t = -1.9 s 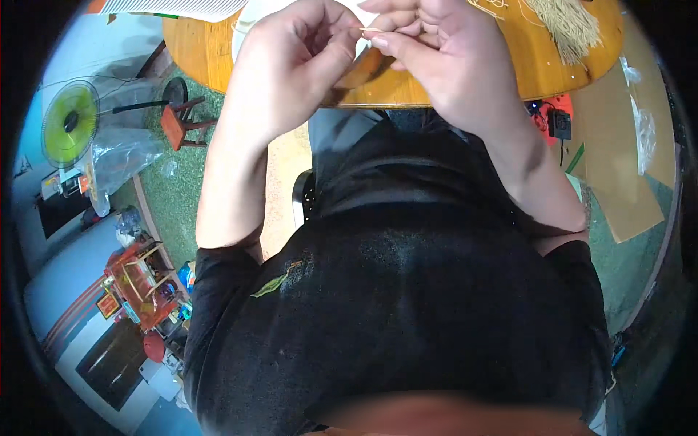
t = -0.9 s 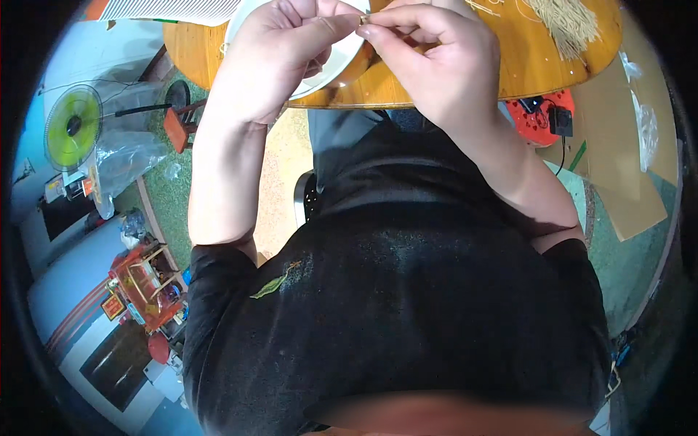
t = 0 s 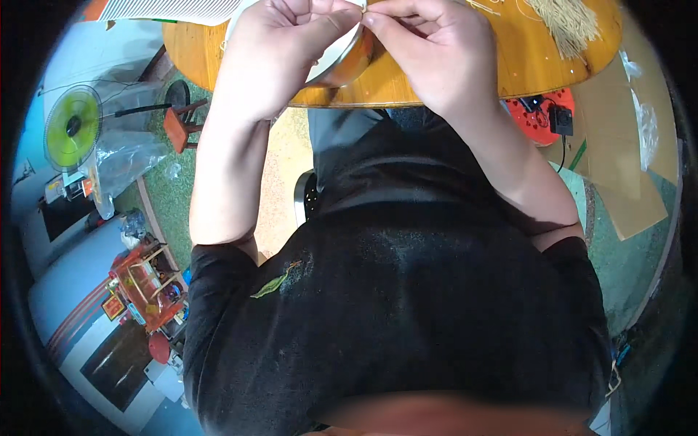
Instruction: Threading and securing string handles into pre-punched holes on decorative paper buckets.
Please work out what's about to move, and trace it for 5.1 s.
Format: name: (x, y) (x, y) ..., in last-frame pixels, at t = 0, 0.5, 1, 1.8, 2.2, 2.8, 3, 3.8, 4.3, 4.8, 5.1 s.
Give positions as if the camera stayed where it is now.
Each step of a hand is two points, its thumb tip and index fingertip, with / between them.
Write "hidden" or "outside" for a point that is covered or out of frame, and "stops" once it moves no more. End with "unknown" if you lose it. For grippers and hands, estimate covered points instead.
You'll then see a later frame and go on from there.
orange Halloween paper bucket: (338, 54) (345, 46) (348, 46) (353, 46) (350, 44) (347, 52) (340, 71) (341, 83) (340, 61) (360, 87) (349, 89)
beige twine string: (364, 11) (371, 21) (378, 25) (391, 32) (375, 20) (382, 20) (383, 24) (404, 14) (416, 42) (422, 56) (414, 61)
left hand: (353, 12)/(365, 20) (358, 5)/(366, 12) (356, 7)/(359, 21) (365, 15)/(353, 23) (353, 20)/(341, 18) (355, 28)/(366, 13) (370, 43)/(356, 32) (379, 27)/outside (411, 65)/(432, 7) (418, 39)/(431, 8) (420, 34)/(424, 19)
right hand: (377, 17)/(384, 16) (380, 22)/(379, 27) (400, 33)/(391, 43) (419, 45)/(417, 47) (404, 36)/(392, 31) (399, 18)/(391, 19) (399, 20)/(388, 26) (408, 42)/(402, 45) (441, 53)/(435, 45) (444, 58)/(437, 45) (437, 60)/(430, 49)

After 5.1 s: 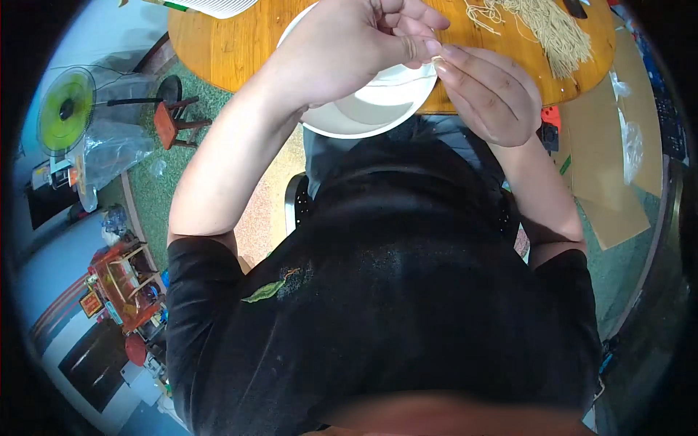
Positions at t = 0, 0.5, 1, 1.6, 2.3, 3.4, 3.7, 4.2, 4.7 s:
orange Halloween paper bucket: (362, 93) (354, 72) (409, 45) outside hidden hidden hidden hidden hidden
beige twine string: (425, 72) (434, 85) (450, 2) outside hidden hidden hidden hidden hidden
left hand: (433, 48)/(438, 34) (424, 55)/(413, 31) (412, 103)/(414, 66) (407, 46)/outside (385, 61)/(368, 35) (386, 59)/(371, 40) (385, 60)/(372, 42) (387, 58)/(374, 43) (351, 78)/(298, 7)
right hand: (445, 73)/(442, 62) (450, 84)/(460, 84) (479, 59)/(510, 15) unknown

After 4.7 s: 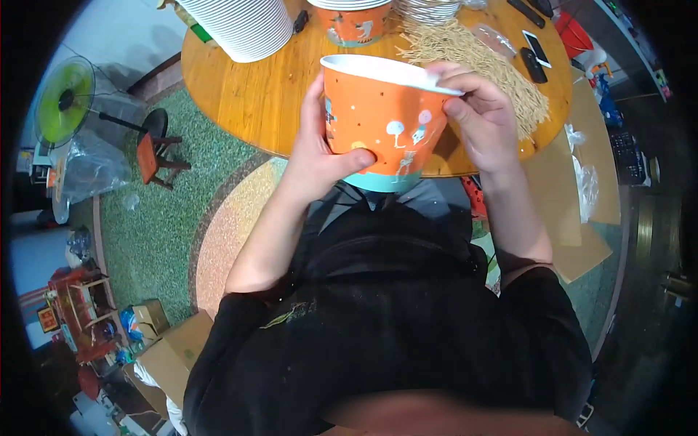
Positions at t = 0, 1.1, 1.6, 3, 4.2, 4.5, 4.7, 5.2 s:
orange Halloween paper bucket: (387, 123) (367, 132) (374, 120) (376, 108) (374, 109) (371, 109) stops
left hand: (366, 143)/(325, 73) (325, 123)/(313, 94) (369, 128)/(349, 85) (363, 149)/(350, 130) (365, 153)/(355, 96) (359, 125)/(352, 107) (349, 131)/(348, 104) (357, 151)/(352, 120)
right hand: (437, 109)/(438, 83) (426, 133)/(392, 97) (389, 160)/(423, 76) (369, 162)/(408, 83) (369, 143)/(414, 64) (372, 159)/(411, 56) (377, 148)/(407, 64) (366, 146)/(411, 62)

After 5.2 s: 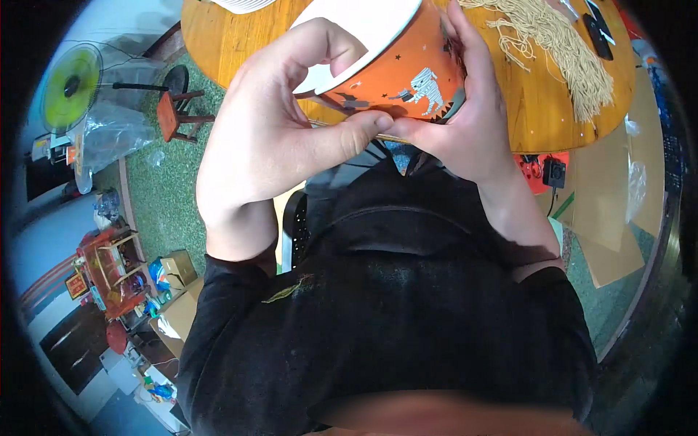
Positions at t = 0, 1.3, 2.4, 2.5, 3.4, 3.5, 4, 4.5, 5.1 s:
orange Halloween paper bucket: (387, 60) (345, 21) stops
beige twine string: hidden hidden hidden hidden hidden hidden (471, 84) (471, 78) (415, 189)
small bunch of beige strings: (514, 41) (514, 41) (521, 62) (521, 63) (508, 64) (509, 64) (507, 67) (494, 64) (524, 27)
left hand: (370, 121)/(361, 77) (359, 73)/(368, 55) (478, 113)/(500, 89) (476, 117)/(505, 96) (473, 90)/(472, 89) (473, 89)/(472, 91) (471, 92)/(472, 89) (444, 88)/(446, 84) (281, 198)/(283, 182)
right hand: (384, 114)/outside (515, 48)/(516, 34) (508, 106)/(502, 104) (502, 111)/(495, 108) (483, 101)/(482, 91) (479, 100)/(478, 92) (490, 93)/(481, 90) (504, 68)/(505, 64) (532, 33)/(532, 29)

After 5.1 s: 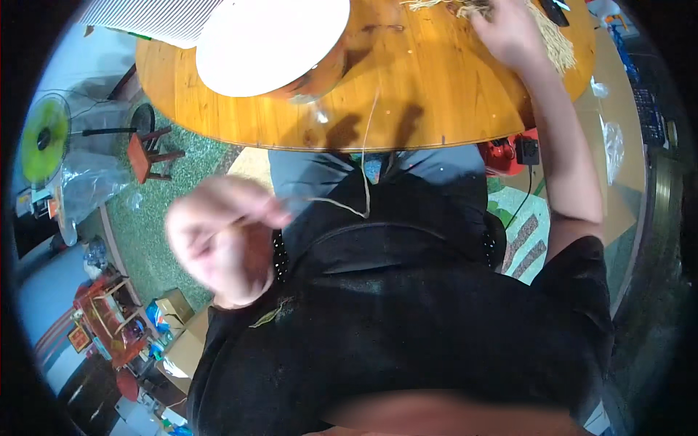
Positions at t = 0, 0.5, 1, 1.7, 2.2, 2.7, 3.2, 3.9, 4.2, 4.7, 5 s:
orange Halloween paper bucket: (281, 44) (281, 44) (281, 44) (307, 62) (307, 72) (309, 78) (302, 86) (307, 71) (310, 69) (313, 75) (313, 78)
beige twine string: (364, 202) (381, 195) (373, 147) (336, 71) (335, 83) (334, 79) (330, 82) (328, 89) (341, 94) (338, 96) (399, 131)
left hand: (232, 236)/(233, 220) (345, 140)/(344, 134) (335, 137)/(339, 138) (321, 91)/(321, 51) (322, 97)/(328, 72) (327, 93)/(339, 77) (326, 77)/(330, 83) (290, 60)/(304, 50) (301, 65)/(313, 50) (327, 72)/(326, 49) (324, 79)/(319, 36)
right hand: (474, 14)/(473, 10) (358, 148)/(348, 139) (358, 153)/(357, 146) (348, 81)/(347, 70) (348, 90)/(354, 78) (342, 84)/(355, 76) (340, 93)/(352, 89) (339, 95)/(336, 87) (362, 97)/(358, 95) (349, 69)/(351, 54) (342, 43)/(344, 23)

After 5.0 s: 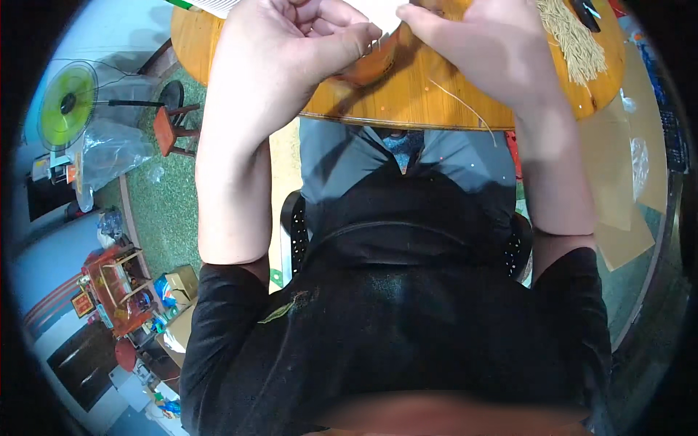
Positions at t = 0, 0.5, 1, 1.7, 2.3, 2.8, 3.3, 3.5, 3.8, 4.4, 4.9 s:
beige twine string: (447, 93) (382, 18) (379, 21) (383, 29) (386, 20) (374, 55) (377, 60) (393, 44) (408, 17) (421, 41) (378, 26)
left hand: (375, 33)/outside (369, 27)/outside (353, 28)/outside (367, 27)/outside (369, 16)/(361, 3) (377, 16)/(368, 5) (364, 15)/(359, 10) (366, 16)/(361, 13) (374, 21)/(374, 12) (374, 17)/(378, 23) (381, 14)/(383, 23)
right hand: (396, 0)/outside (374, 52)/(381, 43) (386, 43)/(403, 35) (398, 44)/(409, 38) (408, 26)/(409, 16) (390, 61)/(406, 36) (396, 70)/(399, 66) (432, 59)/(416, 47) (449, 17)/(447, 8) outside (395, 41)/(406, 28)

